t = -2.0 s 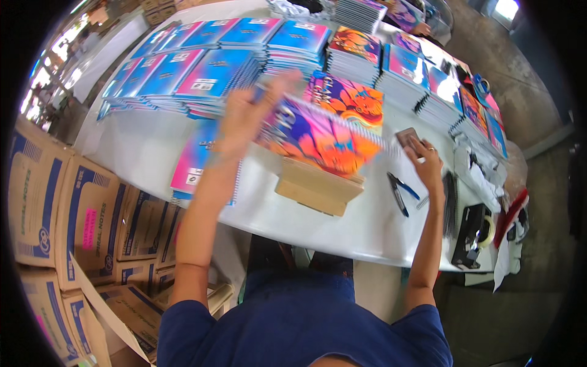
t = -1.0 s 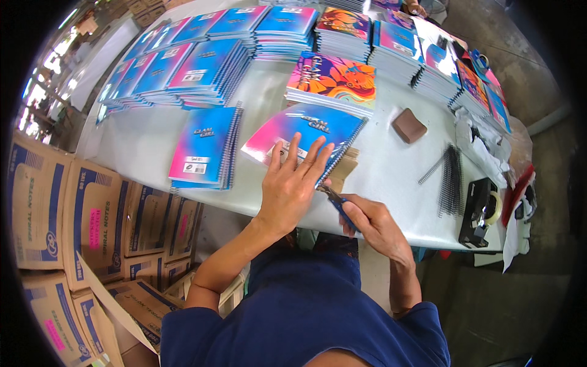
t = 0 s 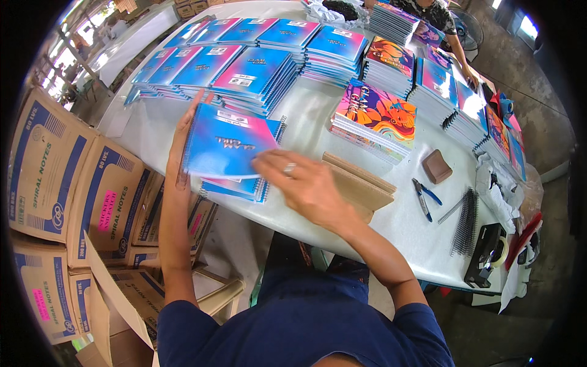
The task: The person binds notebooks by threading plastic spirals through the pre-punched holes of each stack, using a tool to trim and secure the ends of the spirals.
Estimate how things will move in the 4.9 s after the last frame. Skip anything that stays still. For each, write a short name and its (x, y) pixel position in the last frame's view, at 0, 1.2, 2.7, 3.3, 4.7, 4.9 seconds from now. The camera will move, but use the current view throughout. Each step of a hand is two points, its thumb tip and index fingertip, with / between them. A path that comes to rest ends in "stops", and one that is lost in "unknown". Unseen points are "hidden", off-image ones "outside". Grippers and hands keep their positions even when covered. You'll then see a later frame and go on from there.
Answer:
Glam Girl notebook: (231, 143) (237, 156) stops
Glam Girl notebook: (377, 111) (379, 110) (361, 174) stops
left hand: (193, 109)/(205, 92) (318, 115)/(320, 89) (334, 170)/(316, 121) (291, 141)/(271, 109) (321, 146)/(313, 107) (322, 146)/(313, 107)
right hand: (266, 183)/(255, 168) (406, 126)/(414, 132) (367, 210)/(392, 180) (463, 196)/(466, 194) (467, 188)/(470, 188) (465, 185)/(469, 184)

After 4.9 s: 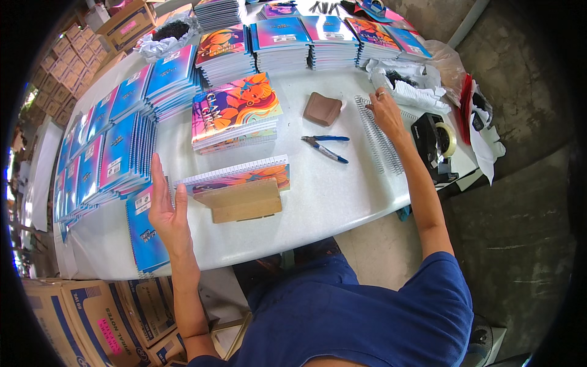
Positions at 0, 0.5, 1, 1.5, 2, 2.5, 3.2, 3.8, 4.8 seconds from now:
Glam Girl notebook: (235, 178) (235, 178) (233, 179) (230, 180) (230, 180) (230, 181) (229, 183) (241, 176) (249, 168)
brown rubber pad: (323, 109) (323, 109) (323, 109) (323, 109) (323, 109) (323, 109) (319, 108) (293, 144) (262, 144)
black spiral coil: (378, 128) (376, 123) (329, 144) (327, 153) (329, 155) (334, 153) (316, 172) (329, 154) (294, 148)
left hand: (182, 184)/(155, 159) (201, 182)/(175, 151) (297, 174)/(284, 124) (290, 164)/(280, 130) (290, 170)/(279, 139) (291, 170)/(283, 140) (297, 194)/(292, 152) (281, 173)/(261, 121) (246, 172)/(220, 124)
right hand: (369, 104)/(372, 101) (362, 102)/(362, 97) (316, 142)/(310, 134) (306, 154)/(299, 145) (305, 162)/(296, 154) (308, 165)/(297, 156) (322, 121)/(317, 102) (301, 156)/(292, 149) (283, 128)/(270, 135)

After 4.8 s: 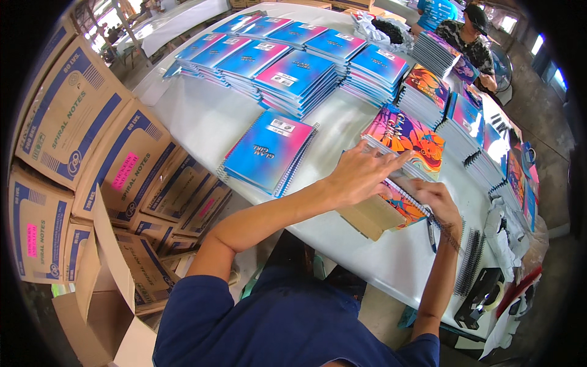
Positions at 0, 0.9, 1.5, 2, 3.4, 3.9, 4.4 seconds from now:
Glam Girl notebook: (390, 193) (378, 190) (378, 191) (378, 189) (368, 183) (273, 134) (269, 142)
blue-handled pliers: (431, 232) (431, 232) (431, 232) (431, 232) (375, 251) (427, 227) (427, 227)
brown rubber pad: (408, 186) (387, 170) (386, 163) (451, 163) (460, 207) stops
black spiral coil: (425, 211) (403, 197) (390, 186) (385, 179) (395, 211) (297, 146) hidden
left hand: (389, 195)/(411, 150) (364, 179)/(357, 112) (355, 167)/(342, 118) (357, 156)/(365, 143) (366, 221)/(386, 196) (276, 176)/(285, 143) (340, 151)/(341, 111)
right hand: (433, 192)/(418, 187) (399, 180)/(391, 174) (399, 160)/(387, 162) (462, 169)/(451, 166) (380, 262)/(380, 249) (436, 195)/(441, 191) (442, 163)/(447, 168)

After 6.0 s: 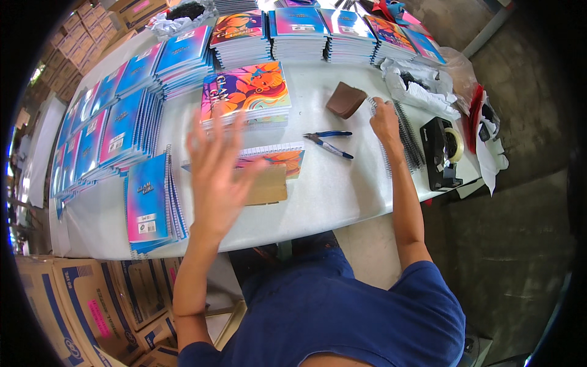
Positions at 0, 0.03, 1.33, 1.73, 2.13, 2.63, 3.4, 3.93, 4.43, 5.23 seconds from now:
Glam Girl notebook: (252, 161) (252, 161) (239, 168) (237, 166) (240, 164) (241, 164) (247, 165) (248, 166) (246, 163) (240, 152)
brown rubber pad: (346, 100) (346, 100) (308, 141) (318, 126) (291, 140) (282, 137) (273, 128) (244, 138) (221, 145) (312, 81)
black spiral coil: (380, 133) (380, 131) (341, 177) (332, 164) (328, 162) (322, 159) (300, 151) (273, 155) (243, 158) (233, 144)
left hand: (263, 161)/(240, 112) (276, 161)/(258, 112) (307, 179)/(306, 140) (297, 170)/(291, 114) (292, 167)/(275, 101) (270, 168)/(255, 107) (249, 166)/(229, 109) (231, 168)/(208, 112) (216, 167)/(171, 128) (194, 141)/(208, 127)
right hand: (376, 110)/(376, 101) (376, 107)/(375, 97) (317, 151)/(319, 149) (333, 140)/(312, 129) (321, 150)/(295, 142) (312, 138)/(287, 134) (290, 129)/(267, 131) (268, 129)/(247, 133) (244, 137)/(232, 136) (323, 92)/(319, 83)

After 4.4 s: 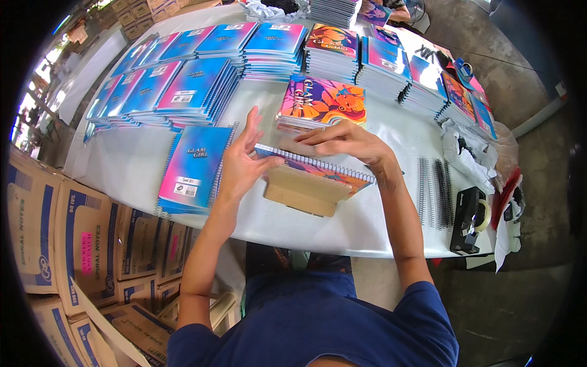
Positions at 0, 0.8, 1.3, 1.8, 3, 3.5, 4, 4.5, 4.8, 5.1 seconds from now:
Glam Girl notebook: (315, 170) (316, 158) (309, 146) (307, 149) (208, 97) (184, 152) (195, 172) (194, 173) (190, 177) (191, 178)
blue-handled pliers: (390, 182) (390, 182) (387, 172) (346, 214) (385, 167) (391, 173) stops
brown rubber pad: (303, 145) (392, 119) (405, 152) stops
black spiral coil: (321, 165) (321, 149) (334, 170) (338, 165) (209, 88) (126, 163) (167, 176) stops
left hand: (286, 162)/(254, 107) (280, 130)/(291, 123) (317, 189)/(321, 152) (320, 186)/(327, 158) (177, 132)/(163, 94) (141, 124)/(155, 96) (173, 164)/(174, 153) (175, 157)/(175, 144) (171, 160)/(172, 148) (165, 161)/(176, 156)
right hand: (327, 146)/(311, 140) (397, 133)/(395, 123) (380, 180)/(384, 165) (334, 224)/(339, 197) (384, 166)/(393, 152) (234, 173)/(209, 148) (224, 159)/(228, 138) (202, 200)/(198, 180) (208, 190)/(208, 168) (217, 205)/(221, 167)

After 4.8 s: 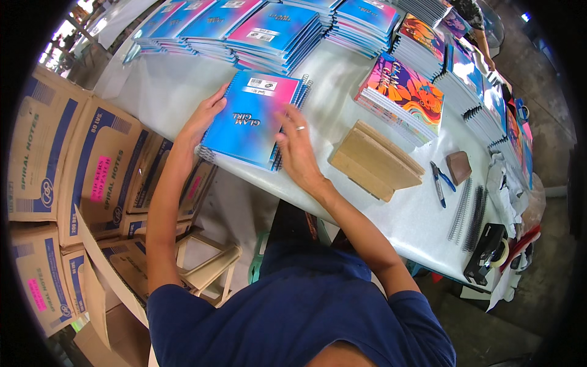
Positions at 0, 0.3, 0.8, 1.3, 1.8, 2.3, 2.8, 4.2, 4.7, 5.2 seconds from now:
Glam Girl notebook: (251, 119) (253, 121) (250, 114) (252, 122) (257, 118) (257, 121) (266, 117) stops
Glam Girl notebook: (404, 91) (404, 91) (404, 91) (404, 91) (404, 91) (404, 91) (404, 91) (413, 157) (401, 153) (401, 153)
black spiral coil: (216, 114) (218, 116) (217, 112) (220, 117) (225, 109) (226, 115) (227, 120) hidden hidden hidden
stack of blue-pink notebooks: (254, 124) (255, 125) (252, 123) (255, 127) (257, 126) (259, 128) (267, 124) stops
left hand: (228, 97)/(231, 85) (222, 95)/(233, 94) (224, 102)/(229, 96) (227, 102)/(231, 97) (237, 107)/(229, 84) (237, 112)/(230, 92) (261, 172)/(275, 141) (384, 131)/(398, 116) (341, 118)/(315, 62) (402, 156)/(408, 87)
right hand: (268, 139)/(273, 116) (272, 158)/(288, 119) (265, 158)/(286, 122) (273, 171)/(289, 132) (268, 172)/(289, 127) (287, 178)/(300, 126) (292, 150)/(311, 124) (415, 185)/(422, 176) (464, 182)/(468, 176) (473, 186)/(471, 184)

